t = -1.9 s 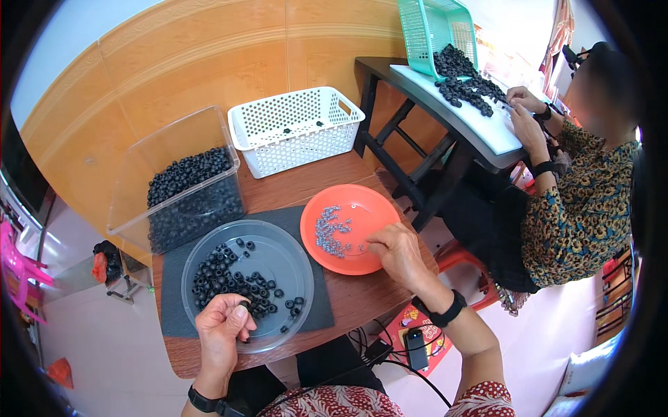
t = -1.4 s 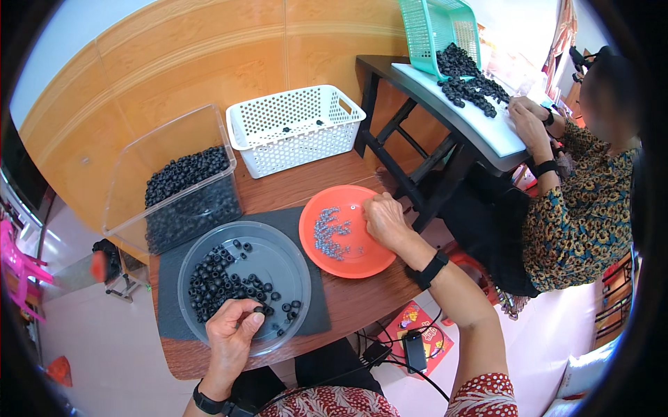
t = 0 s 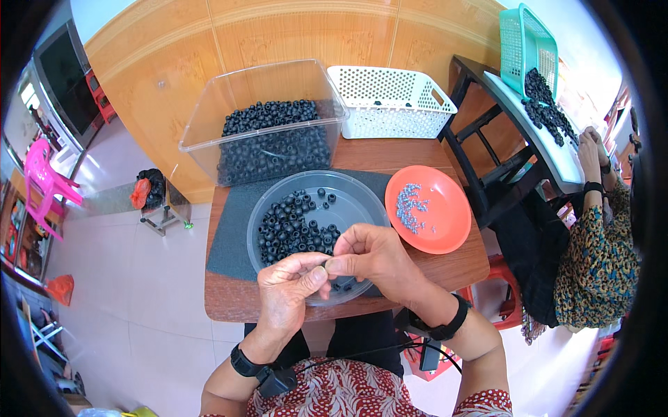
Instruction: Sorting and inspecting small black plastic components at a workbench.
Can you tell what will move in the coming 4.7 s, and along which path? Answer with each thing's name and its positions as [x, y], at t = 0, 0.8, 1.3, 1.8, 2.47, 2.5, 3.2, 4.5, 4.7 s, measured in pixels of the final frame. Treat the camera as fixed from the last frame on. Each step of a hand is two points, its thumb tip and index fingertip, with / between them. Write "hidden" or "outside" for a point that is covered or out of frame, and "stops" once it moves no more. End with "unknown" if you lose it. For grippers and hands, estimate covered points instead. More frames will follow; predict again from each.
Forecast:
black plastic bead housing: [325, 265] [296, 267] [310, 266] [320, 272] [329, 278] stops
small black plastic plunger: hidden hidden [318, 266] [333, 274] hidden hidden hidden hidden hidden
left hand: [324, 271]/[327, 259] [293, 268]/[298, 260] [307, 269]/[310, 261] [314, 272]/[321, 266] [327, 281]/[330, 271] stops
right hand: [331, 260]/[338, 257] [338, 287]/[334, 281] [325, 280]/[322, 274] [337, 282]/[338, 269] [343, 278]/[340, 268] [344, 278]/[339, 268] [341, 282]/[336, 268] stops

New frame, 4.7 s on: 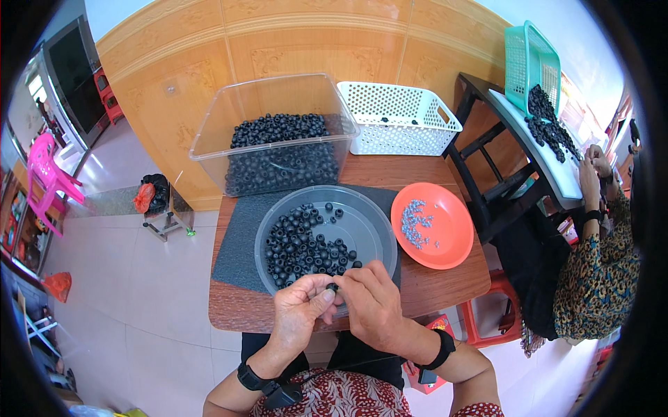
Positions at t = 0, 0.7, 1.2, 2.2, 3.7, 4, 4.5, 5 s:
left hand: [333, 292]/[336, 282] [335, 287]/[341, 291] [338, 287]/[345, 285] [327, 288]/[325, 284] [338, 293]/[338, 277] [347, 285]/[346, 275] [329, 285]/[331, 278] [324, 293]/[321, 271]
right hand: [345, 295]/[341, 278] [345, 291]/[346, 272] [345, 291]/[347, 277] [333, 291]/[334, 274] [394, 248]/[394, 241] [397, 260]/[398, 253] [359, 293]/[360, 284] [338, 298]/[337, 286]

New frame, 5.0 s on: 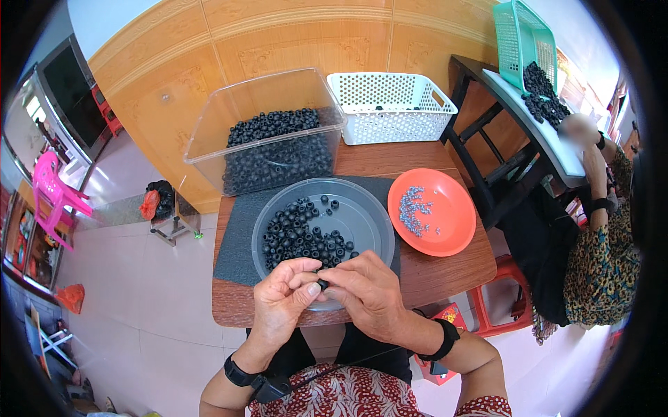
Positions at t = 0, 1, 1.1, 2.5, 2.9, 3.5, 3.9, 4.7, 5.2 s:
black plastic bead housing: [322, 285] [310, 265] [312, 264] [316, 279] [316, 280] [316, 281] [316, 280] [324, 275] [325, 278]
left hand: [319, 285]/[316, 263] [311, 268]/[317, 260] [311, 267]/[317, 258] [318, 280]/[317, 273] [317, 280]/[316, 275] [317, 280]/[317, 276] [316, 281]/[317, 274] [323, 276]/[327, 267] [323, 282]/[326, 271]
right hand: [333, 290]/[331, 277] [324, 286]/[323, 266] [324, 285]/[322, 265] [441, 212]/[438, 201] [436, 209]/[440, 211] [423, 199]/[424, 197] [429, 200]/[431, 202] [359, 262]/[353, 254] [339, 279]/[336, 268]

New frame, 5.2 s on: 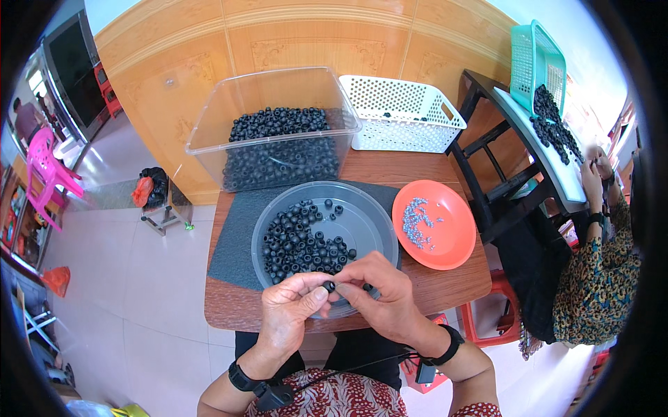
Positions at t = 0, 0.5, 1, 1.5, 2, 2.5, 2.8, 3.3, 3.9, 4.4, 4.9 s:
black plastic bead housing: [328, 287] [304, 279] [282, 272] [285, 273] [305, 274] [320, 287] [321, 289] [321, 290] [329, 291] [336, 277] hidden
small black plastic plunger: hidden hidden [307, 304] [311, 292] [313, 284] [327, 282] [328, 286] hidden hidden hidden hidden
left hand: [325, 290]/[328, 278] [322, 284]/[327, 271] [281, 272]/[284, 267] [283, 275]/[288, 269] [306, 278]/[307, 268] [321, 290]/[321, 281] [322, 293]/[324, 284] [320, 291]/[322, 285] [326, 292]/[331, 289] [328, 281]/[335, 276] [319, 295]/[325, 281]
right hand: [343, 288]/[341, 277] [341, 291]/[328, 277] [320, 299]/[311, 293] [321, 295]/[320, 291] [317, 291]/[320, 283] [334, 289]/[333, 276] [333, 291]/[334, 279] [332, 298]/[332, 284] [337, 296]/[339, 280] [340, 285]/[344, 272] [424, 106]/[427, 86]

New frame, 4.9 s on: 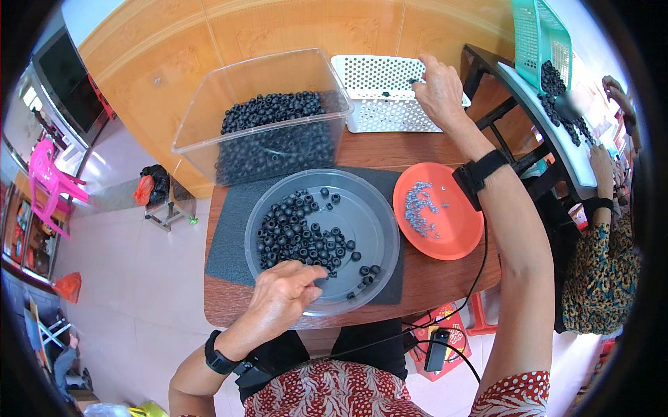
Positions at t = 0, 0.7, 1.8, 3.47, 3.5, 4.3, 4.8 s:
black plastic bead housing: hidden hidden [328, 286] [320, 261] [320, 261] [317, 273] [317, 275]
left hand: [316, 289]/[321, 275] [353, 273]/[365, 264] [329, 285]/[331, 280] [320, 267]/[318, 253] [318, 266]/[316, 252] [314, 275]/[318, 265] [316, 277]/[318, 265]
right hand: [420, 82]/[422, 61] [405, 201]/[405, 196] [340, 287]/[343, 278] [330, 276]/[328, 280] [329, 275]/[327, 278] [338, 276]/[336, 271] [336, 278]/[334, 272]

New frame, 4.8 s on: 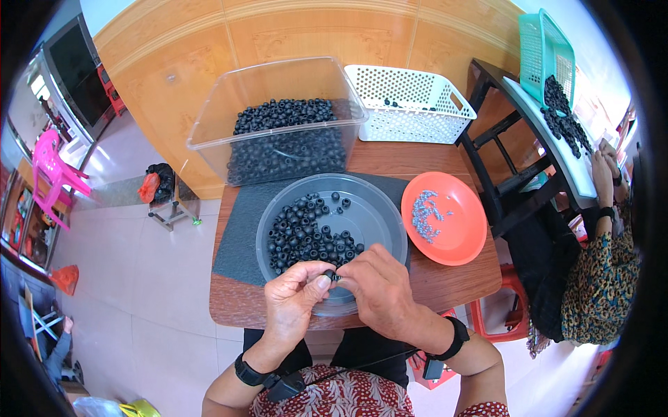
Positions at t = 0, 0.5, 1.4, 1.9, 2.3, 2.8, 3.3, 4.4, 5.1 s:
black plastic bead housing: [329, 275] [320, 267] [275, 248] [279, 258] [282, 259] [294, 269] [324, 280] [337, 283] hidden
small black plastic plunger: [336, 277] [331, 263] hidden hidden hidden hidden hidden hidden hidden
small black plastic plunger: hidden hidden hidden hidden [313, 291] [325, 277] [332, 278] hidden hidden
left hand: [328, 278]/[330, 266] [321, 269]/[323, 259] [275, 248]/[278, 244] [276, 257]/[280, 252] [280, 259]/[283, 251] [291, 271]/[294, 261] [322, 281]/[324, 271] [331, 282]/[336, 272] [327, 270]/[333, 268]
right hand: [347, 280]/[346, 273] [344, 267]/[349, 265] [313, 267]/[316, 264] [318, 294]/[314, 285] [328, 295]/[323, 287] [332, 285]/[333, 279] [344, 281]/[339, 269] [345, 282]/[341, 274] [334, 285]/[339, 263]

